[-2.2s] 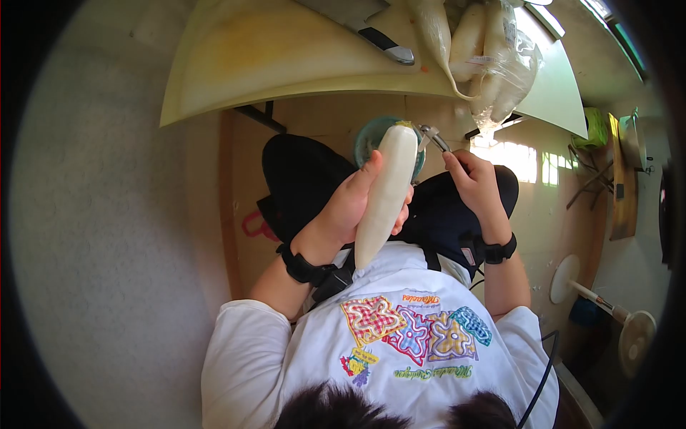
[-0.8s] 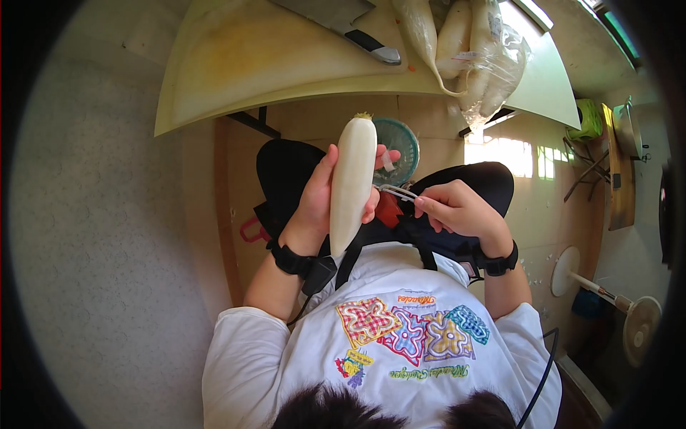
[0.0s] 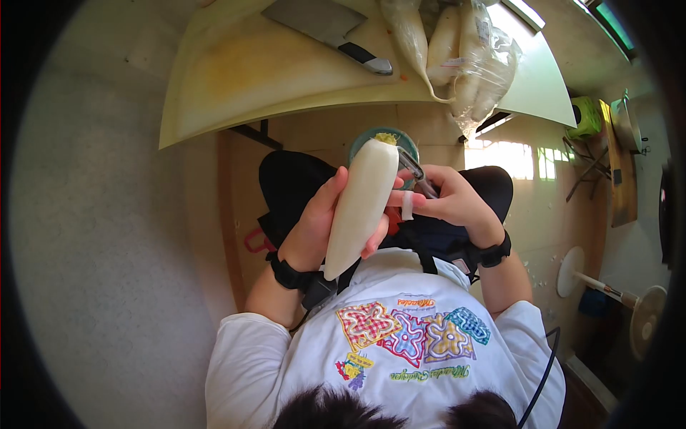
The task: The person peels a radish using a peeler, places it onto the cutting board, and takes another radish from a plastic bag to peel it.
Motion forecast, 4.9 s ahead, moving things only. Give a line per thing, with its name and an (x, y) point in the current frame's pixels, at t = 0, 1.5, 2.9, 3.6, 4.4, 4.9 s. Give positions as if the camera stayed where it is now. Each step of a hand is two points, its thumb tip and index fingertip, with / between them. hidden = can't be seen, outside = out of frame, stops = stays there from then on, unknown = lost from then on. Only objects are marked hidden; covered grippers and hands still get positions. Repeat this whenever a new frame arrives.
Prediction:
peeled white radish: (362, 206) (350, 150) outside outside outside outside
metal vegetable peeler: (417, 174) (482, 170) (494, 165) (493, 167) (493, 201) (489, 191)
left hand: (336, 160)/(403, 180) (349, 176)/(335, 123) outside outside (462, 37)/(451, 34) (466, 63)/(453, 67)
right hand: (405, 200)/(397, 182) (474, 182)/(470, 187) (490, 171)/(484, 182) (488, 173)/(483, 183) (490, 198)/(481, 205) (485, 191)/(479, 200)

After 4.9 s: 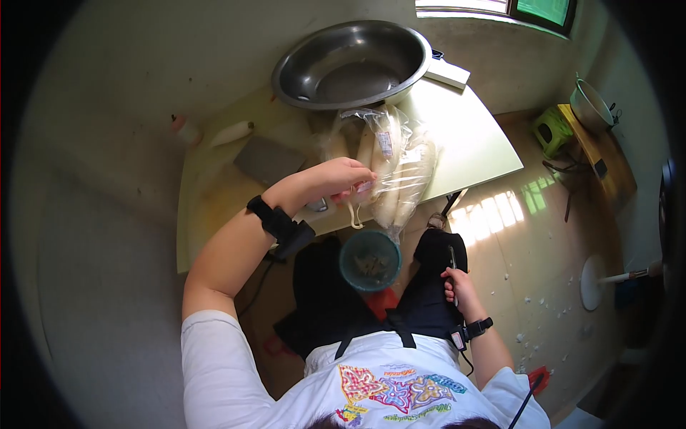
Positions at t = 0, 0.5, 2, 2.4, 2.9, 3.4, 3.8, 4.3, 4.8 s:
white radish with a long thin root: (337, 148) (337, 148) (263, 129) (263, 247) (302, 314) (336, 301) (335, 296) (331, 301) (335, 311)
metal vegetable peeler: (452, 266) (457, 265) (457, 266) (455, 249) (369, 280) (357, 275) (350, 272) (355, 282) (339, 298)
left hand: (374, 182)/(366, 189) (375, 217)/(367, 189) (173, 65)/(196, 49) (190, 213)/(207, 199) (258, 294)/(277, 288) (276, 271)/(290, 251) (340, 316)/(342, 292) (334, 316)/(333, 302) (340, 321)/(338, 305)
right hand: (448, 267)/(445, 277) (452, 269)/(448, 277) (449, 270)/(452, 280) (436, 260)/(445, 267) (339, 318)/(372, 299) (330, 309)/(357, 301) (328, 294)/(350, 295) (355, 292)/(371, 291) (348, 307)/(353, 301)

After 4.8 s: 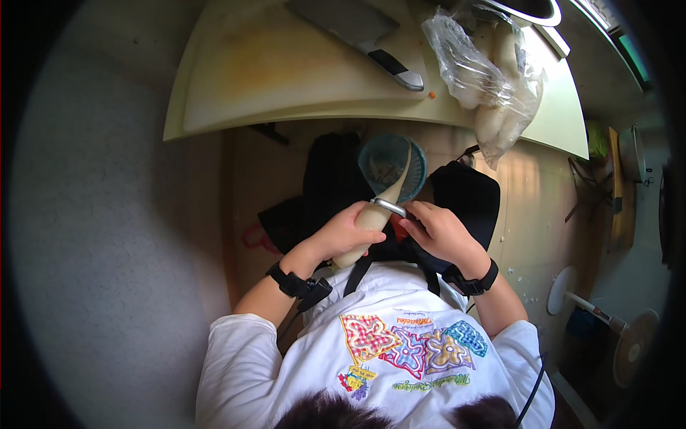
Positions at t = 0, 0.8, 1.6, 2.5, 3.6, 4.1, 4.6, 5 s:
white radish with a long thin root: (371, 220) (367, 227) (371, 228) (373, 236) (375, 212) (377, 217) (383, 215) (404, 225)
metal vegetable peeler: (393, 208) (394, 211) (417, 195) (440, 196) (419, 227) (412, 238) (462, 200) (488, 163)
left hand: (385, 237)/(381, 215) (377, 242)/(374, 225) (375, 250)/(375, 220) (370, 267)/(375, 228) (373, 238)/(394, 206) (373, 246)/(404, 217) (380, 246)/(405, 206) (393, 257)/(414, 220)
right hand: (403, 223)/(409, 216) (400, 222)/(400, 214) (421, 210)/(428, 204) (438, 210)/(443, 202) (432, 240)/(431, 225) (426, 250)/(425, 237) (459, 217)/(463, 227) (459, 190)/(453, 184)

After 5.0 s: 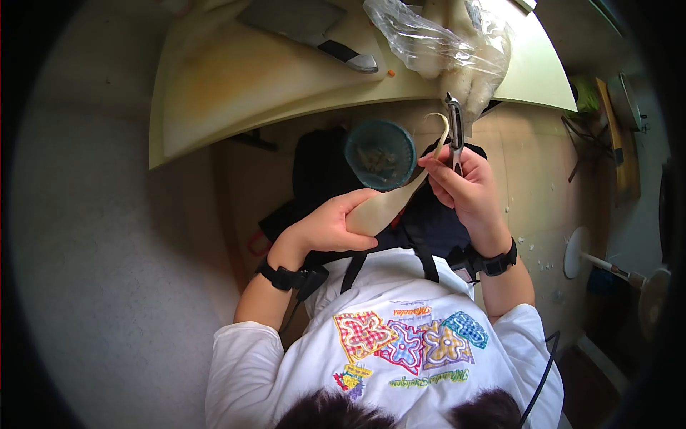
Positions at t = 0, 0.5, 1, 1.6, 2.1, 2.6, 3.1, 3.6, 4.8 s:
white radish with a long thin root: (378, 211) (394, 196) (385, 199) (371, 214) (359, 211) (357, 215) (357, 217) (355, 218) (357, 207)
metal vegetable peeler: (456, 131) (428, 164) (424, 162) (401, 158) (382, 191) (380, 185) (388, 177) (430, 159) (383, 197)
left hand: (375, 246)/(392, 205) (352, 168)/(359, 146) (385, 198)/(389, 153) (385, 195)/(398, 198) (365, 190)/(381, 181) (364, 195)/(383, 177) (365, 197)/(383, 185) (362, 194)/(376, 196) (365, 227)/(370, 196)
right hand: (429, 164)/(421, 160) (407, 198)/(412, 200) (406, 195)/(413, 199) (392, 192)/(392, 193) (398, 205)/(400, 196) (394, 202)/(399, 193) (403, 194)/(405, 190) (425, 188)/(427, 182) (397, 216)/(399, 202)

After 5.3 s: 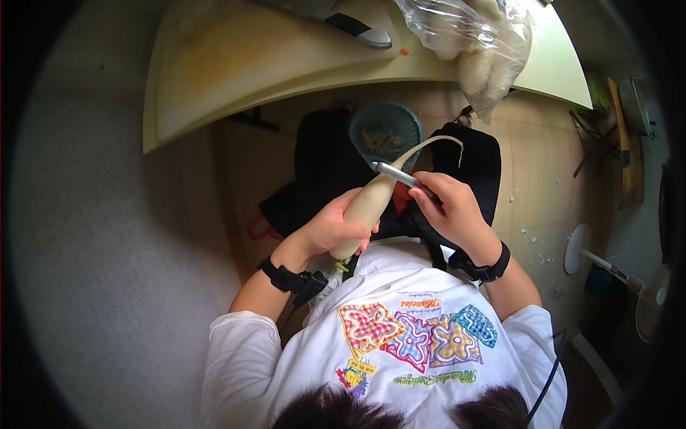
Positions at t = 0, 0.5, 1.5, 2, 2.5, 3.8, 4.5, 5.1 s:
white radish with a long thin root: (368, 207) (369, 206) (370, 205) (371, 209) (374, 213) (373, 204) (384, 206) (379, 203)
metal vegetable peeler: (400, 176) (410, 164) (471, 141) (405, 173) (440, 145) (403, 169) (443, 141) (457, 155)
left hand: (370, 233)/(380, 199) (371, 236)/(380, 202) (372, 236)/(380, 200) (376, 238)/(383, 199) (375, 247)/(386, 207) (376, 229)/(372, 186) (383, 238)/(384, 194) (384, 232)/(377, 190)
right hand: (411, 195)/(414, 184) (423, 184)/(426, 172) (471, 166)/(467, 163) (421, 191)/(423, 180) (443, 164)/(445, 161) (417, 190)/(420, 179) (447, 161)/(446, 163) (457, 184)/(452, 176)

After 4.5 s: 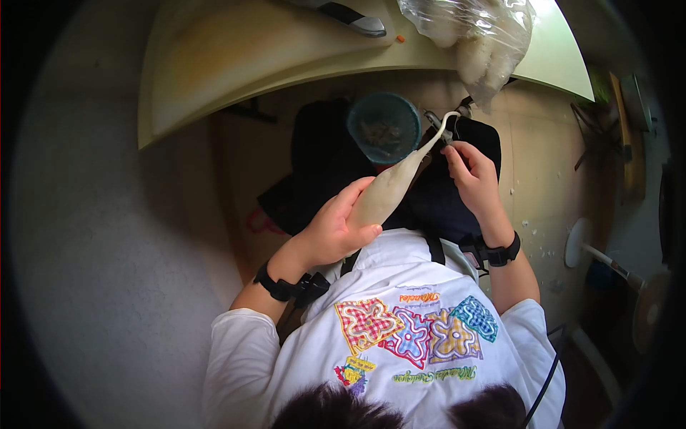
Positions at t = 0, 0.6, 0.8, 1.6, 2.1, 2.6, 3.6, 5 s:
metal vegetable peeler: (442, 131) (455, 145) (405, 184) (397, 177) (430, 139) (438, 140) (408, 160) (397, 187)
left hand: (379, 231)/(381, 184) (381, 224)/(374, 181) (384, 223)/(374, 181) (377, 228)/(364, 181) (371, 240)/(360, 186) (374, 221)/(367, 172) (373, 226)/(361, 175) (383, 220)/(367, 169)
right hand: (446, 151)/(445, 153) (456, 175)/(451, 167) (423, 202)/(422, 189) (414, 194)/(416, 182) (439, 163)/(441, 156) (446, 165)/(445, 156) (424, 179)/(426, 167) (415, 206)/(414, 193)

